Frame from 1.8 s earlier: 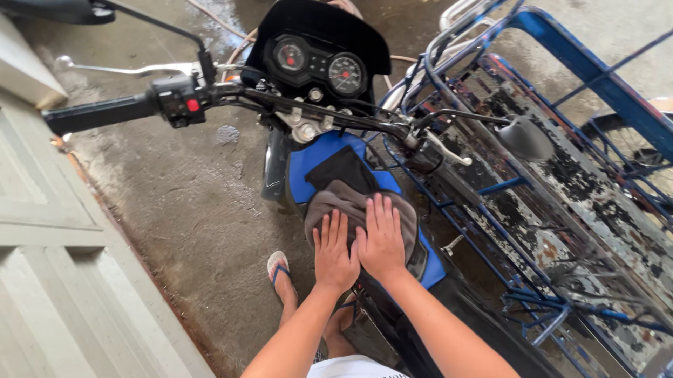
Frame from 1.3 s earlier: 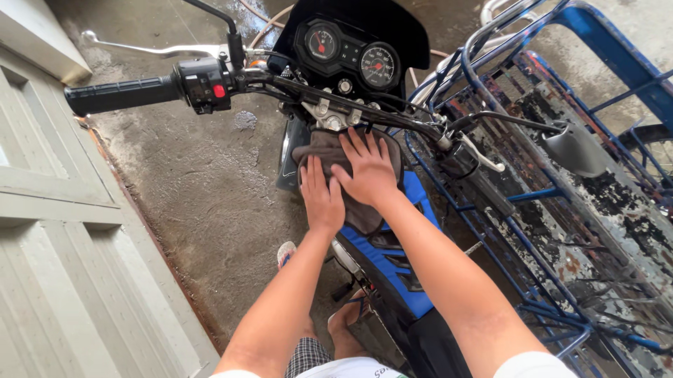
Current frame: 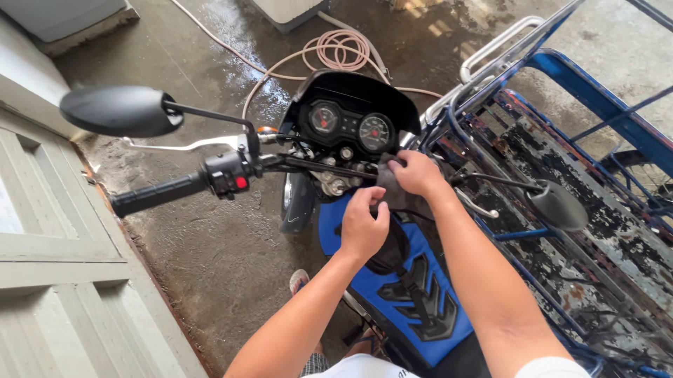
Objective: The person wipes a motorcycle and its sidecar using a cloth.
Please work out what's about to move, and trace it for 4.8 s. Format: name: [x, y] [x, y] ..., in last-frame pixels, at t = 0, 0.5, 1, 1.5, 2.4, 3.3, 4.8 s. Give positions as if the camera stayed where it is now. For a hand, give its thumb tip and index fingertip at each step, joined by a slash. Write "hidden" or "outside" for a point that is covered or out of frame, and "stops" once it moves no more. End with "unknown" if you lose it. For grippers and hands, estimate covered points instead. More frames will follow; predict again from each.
grey and yellow-green cloth: [390, 181] [395, 122] [367, 102] [371, 99] [298, 114] [316, 108] [405, 169]
left hand: [385, 204]/[383, 190] [381, 115]/[379, 107] [349, 128]/[349, 109] [352, 119]/[342, 100] [322, 101]/[318, 91] [340, 112]/[320, 91] [408, 193]/[405, 174]
right hand: [391, 161]/[397, 159] [413, 120]/[415, 110] [357, 119]/[386, 109] [356, 136]/[369, 119] [312, 98]/[325, 97] [327, 130]/[325, 89] [416, 180]/[416, 176]

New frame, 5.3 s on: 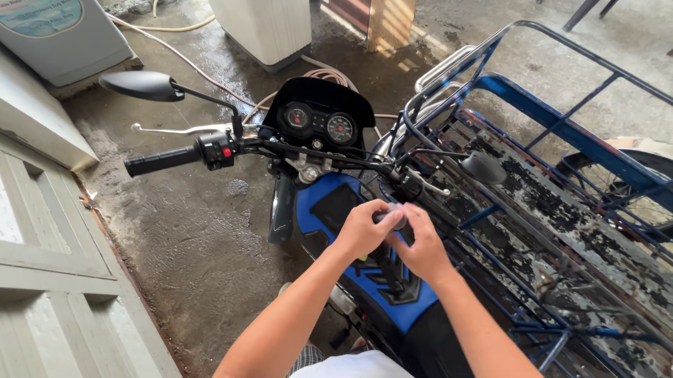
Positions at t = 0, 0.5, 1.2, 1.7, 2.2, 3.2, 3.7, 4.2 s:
grey and yellow-green cloth: [389, 218] [378, 245] [284, 221] [309, 193] [300, 165] [279, 131] [334, 148] [279, 116]
left hand: [400, 216]/[392, 211] [349, 241]/[356, 223] [283, 245]/[282, 205] [269, 197]/[274, 190] [258, 173]/[260, 177] [241, 178]/[248, 184] [281, 167]/[286, 160] [272, 153]/[273, 145]
right hand: [396, 230]/[400, 212] [404, 246]/[395, 243] [300, 211]/[292, 209] [325, 193]/[328, 183] [279, 167]/[283, 168] [277, 123]/[280, 135] [335, 136]/[337, 145] [286, 126]/[285, 126]

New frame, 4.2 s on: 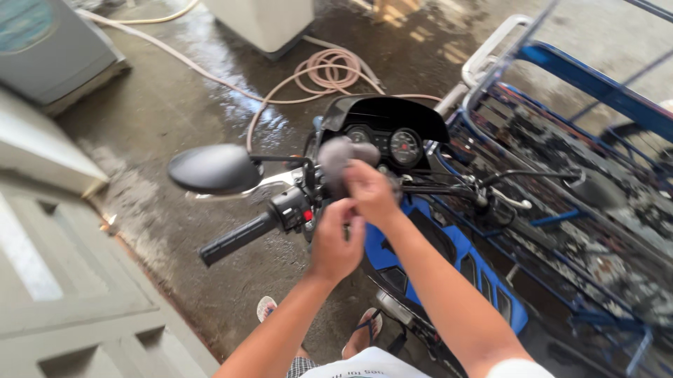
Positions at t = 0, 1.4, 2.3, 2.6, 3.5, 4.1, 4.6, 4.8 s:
grey and yellow-green cloth: [342, 160] [304, 230] [239, 177] [275, 156] [321, 137] [356, 128] [358, 132] [337, 145]
left hand: [357, 217]/[354, 206] [270, 224]/[273, 222] [191, 166]/[198, 165] [224, 139]/[230, 146] [290, 136]/[312, 117] [304, 126]/[319, 134] [296, 116]/[308, 123] [289, 121]/[300, 129]
right hand: [354, 171]/[349, 169] [300, 240]/[304, 230] [249, 200]/[267, 186] [276, 180]/[294, 166] [288, 174]/[313, 176] [343, 117]/[366, 109] [338, 125]/[349, 124] [331, 143]/[341, 142]

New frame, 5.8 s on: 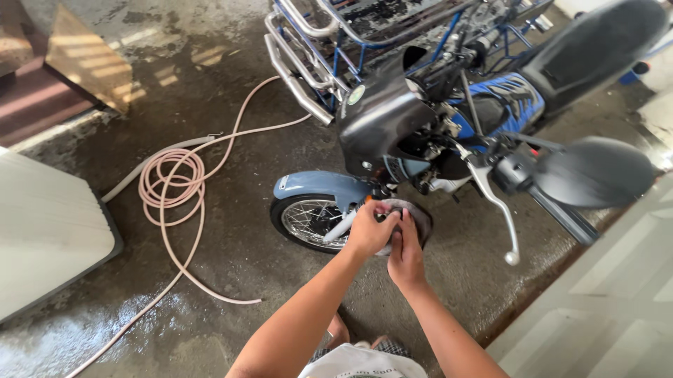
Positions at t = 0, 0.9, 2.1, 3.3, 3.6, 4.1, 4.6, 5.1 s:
grey and yellow-green cloth: [405, 220] [425, 267] [380, 129] [354, 154] [362, 176] [324, 171] [336, 181] [404, 247]
left hand: [397, 213]/[384, 209] outside/[485, 375] [283, 164]/[287, 171] [298, 162]/[301, 164] [296, 170]/[299, 174] [311, 174]/[317, 170] [317, 200]/[320, 201] [381, 273]/[394, 238]
right hand: [396, 233]/[396, 216] [443, 276]/[427, 258] [357, 114]/[374, 95] [363, 150]/[394, 157] [395, 185]/[408, 191] [332, 153]/[326, 150] [349, 164]/[343, 157] [416, 248]/[408, 236]

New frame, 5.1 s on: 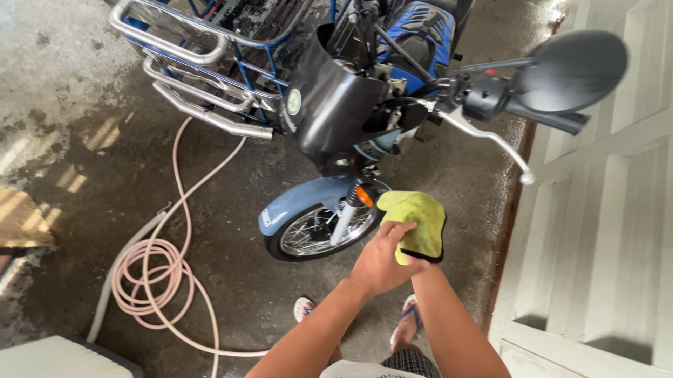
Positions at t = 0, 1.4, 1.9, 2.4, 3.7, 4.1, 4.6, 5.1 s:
grey and yellow-green cloth: [414, 223] [358, 162] [348, 184] [350, 213] [390, 125] [381, 126] [391, 133] [381, 167]
left hand: [422, 266]/[412, 227] [318, 192]/[318, 185] [304, 205]/[301, 192] [322, 224]/[313, 211] [393, 226]/[378, 209] [348, 220]/[334, 211] [339, 230]/[328, 217] [372, 211]/[358, 192]
right hand: [418, 213]/[405, 206] [352, 179]/[358, 154] [313, 194]/[309, 179] [338, 215]/[333, 200] [388, 117]/[388, 107] [369, 111]/[377, 95] [371, 118]/[376, 104] [360, 164]/[357, 154]

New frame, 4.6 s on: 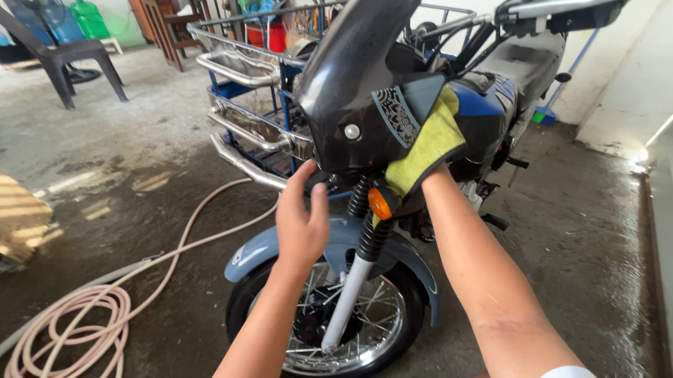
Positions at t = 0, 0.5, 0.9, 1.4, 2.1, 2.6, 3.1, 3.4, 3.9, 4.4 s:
grey and yellow-green cloth: [426, 147] [409, 180] [367, 205] [367, 217] [377, 204] [408, 188] [398, 168] [410, 140] [408, 210] [384, 218]
left hand: [323, 185]/[312, 162] [383, 194]/[369, 173] [338, 190]/[344, 178] [286, 200]/[297, 193] [375, 197]/[369, 174] [368, 220]/[360, 194] [382, 246]/[368, 219] [378, 255]/[368, 219] [370, 243]/[365, 218] [353, 230]/[357, 221]
right hand: [402, 121]/[408, 108] [381, 170]/[380, 157] [356, 193]/[360, 187] [372, 181]/[361, 183] [373, 174]/[360, 181] [405, 181]/[400, 170] [404, 156]/[404, 143] [422, 116]/[417, 108] [395, 214]/[409, 192] [375, 205]/[382, 196]

